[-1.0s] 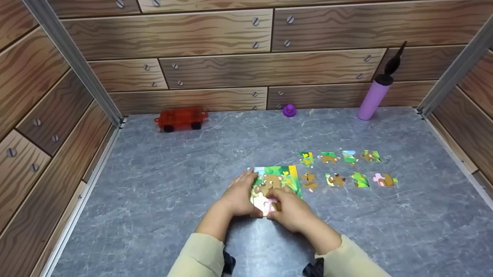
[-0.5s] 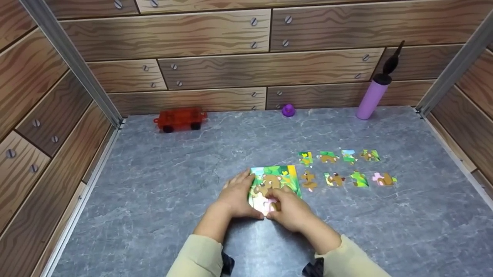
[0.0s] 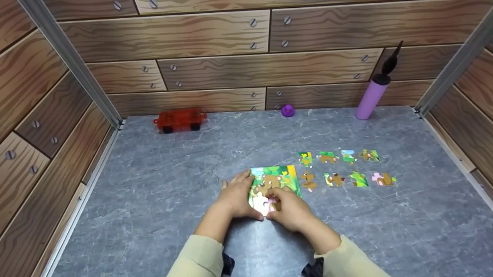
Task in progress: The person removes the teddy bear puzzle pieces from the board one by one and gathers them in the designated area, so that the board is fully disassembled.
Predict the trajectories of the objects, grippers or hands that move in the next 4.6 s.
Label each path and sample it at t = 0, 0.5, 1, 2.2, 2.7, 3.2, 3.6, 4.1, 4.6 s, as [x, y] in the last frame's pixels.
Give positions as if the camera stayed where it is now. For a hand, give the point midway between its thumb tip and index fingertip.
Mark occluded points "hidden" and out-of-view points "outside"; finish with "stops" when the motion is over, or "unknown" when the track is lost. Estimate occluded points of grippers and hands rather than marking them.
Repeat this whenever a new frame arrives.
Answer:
yellow, pink and brown corner puzzle piece: [262, 204] [261, 204] [262, 202] [277, 199] [295, 197] [311, 198] [313, 202] [314, 205] [314, 207]
right hand: [272, 208] [272, 208] [272, 208] [285, 201] [306, 199] [321, 201] [323, 204] [323, 209] [325, 211]

